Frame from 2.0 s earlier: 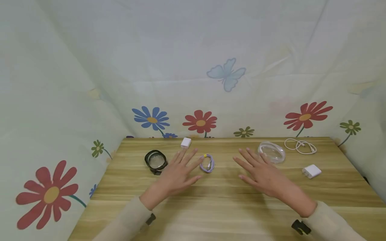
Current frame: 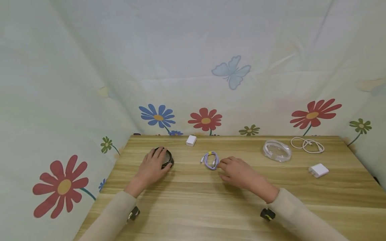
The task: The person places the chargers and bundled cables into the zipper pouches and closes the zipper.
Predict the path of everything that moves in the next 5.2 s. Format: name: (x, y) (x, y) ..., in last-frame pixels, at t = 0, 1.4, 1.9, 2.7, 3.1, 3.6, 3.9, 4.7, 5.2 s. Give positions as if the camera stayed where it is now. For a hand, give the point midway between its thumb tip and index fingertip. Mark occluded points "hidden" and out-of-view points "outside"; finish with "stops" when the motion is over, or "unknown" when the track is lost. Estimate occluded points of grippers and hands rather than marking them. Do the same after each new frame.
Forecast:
black zipper pouch with clear window: (164, 158) (172, 158) (174, 157) (175, 157) stops
left hand: (166, 155) (174, 160) (176, 158) (173, 154) (173, 154) (174, 156) (173, 154) (175, 156) (178, 159)
right hand: (214, 169) (216, 169) (218, 168) (211, 158) (209, 159) (204, 161) (206, 162) (206, 163) (202, 164)

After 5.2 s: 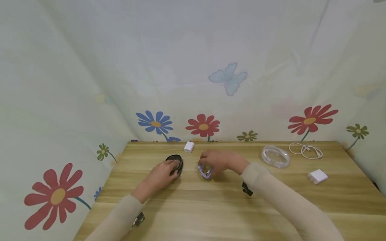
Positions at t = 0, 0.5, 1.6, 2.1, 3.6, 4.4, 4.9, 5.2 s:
coiled purple cable: (206, 171) (204, 172) (190, 168) (186, 169) (183, 169) stops
left hand: (175, 166) (175, 165) (175, 163) (174, 163) (174, 161) (167, 158) (161, 160) (161, 161)
right hand: (201, 170) (199, 171) (186, 167) (183, 168) stops

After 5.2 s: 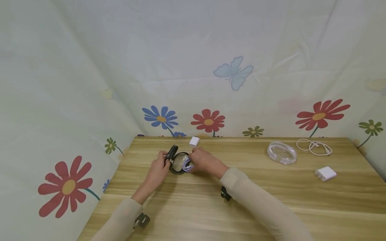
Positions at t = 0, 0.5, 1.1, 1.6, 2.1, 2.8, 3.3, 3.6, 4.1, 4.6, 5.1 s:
left hand: (166, 156) (169, 155) (169, 155) (171, 155) (171, 154) (170, 155) (171, 155) (170, 155) (174, 157) stops
right hand: (188, 165) (181, 163) (183, 163) (181, 163) (186, 159) (187, 161) (188, 161) (188, 162) (190, 160) (191, 157) (190, 148)

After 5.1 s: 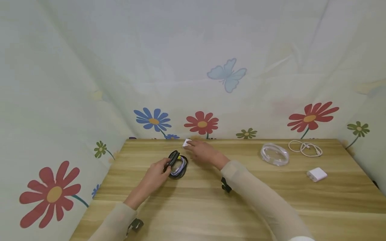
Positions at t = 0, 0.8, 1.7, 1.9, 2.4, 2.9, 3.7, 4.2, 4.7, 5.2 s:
small white charger: (187, 143) (187, 144) (194, 153) (195, 159) (197, 162) (198, 164) (190, 163) (186, 162) (183, 162) (177, 164)
right hand: (184, 151) (181, 149) (188, 154) (190, 155) (193, 159) (194, 162) (186, 162) (182, 161) (180, 160) (173, 163)

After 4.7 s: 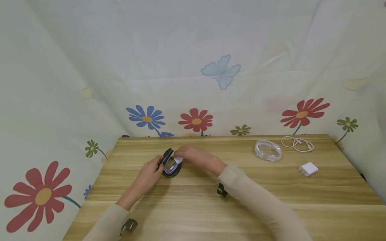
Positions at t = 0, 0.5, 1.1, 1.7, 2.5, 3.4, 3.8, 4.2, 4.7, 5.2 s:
small white charger: (178, 160) (172, 162) (170, 165) (170, 165) (170, 164) (171, 164) (174, 164) (174, 162) (173, 162) hidden
left hand: (162, 159) (160, 158) (160, 158) (160, 157) (160, 157) (162, 158) (169, 162) (170, 168) stops
right hand: (175, 158) (167, 161) (166, 163) (169, 162) (168, 162) (171, 161) (183, 160) (184, 164) (186, 162) (187, 161)

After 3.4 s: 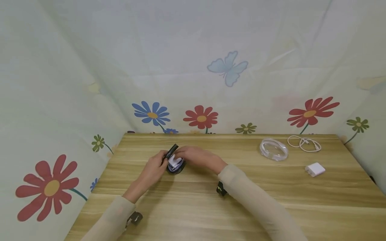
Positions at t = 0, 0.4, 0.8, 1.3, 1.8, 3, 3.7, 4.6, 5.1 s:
black zipper pouch with clear window: (174, 161) (178, 161) (179, 162) (178, 162) (178, 162) (191, 154) stops
small white charger: (175, 161) (178, 160) (178, 159) (178, 159) hidden (191, 154) (191, 155) stops
left hand: (167, 155) (174, 159) (174, 165) (173, 164) (174, 163) (187, 154) (186, 158) stops
right hand: (175, 158) (188, 157) (188, 161) (190, 159) (192, 158) (194, 163) (194, 156) (199, 155) (198, 155)

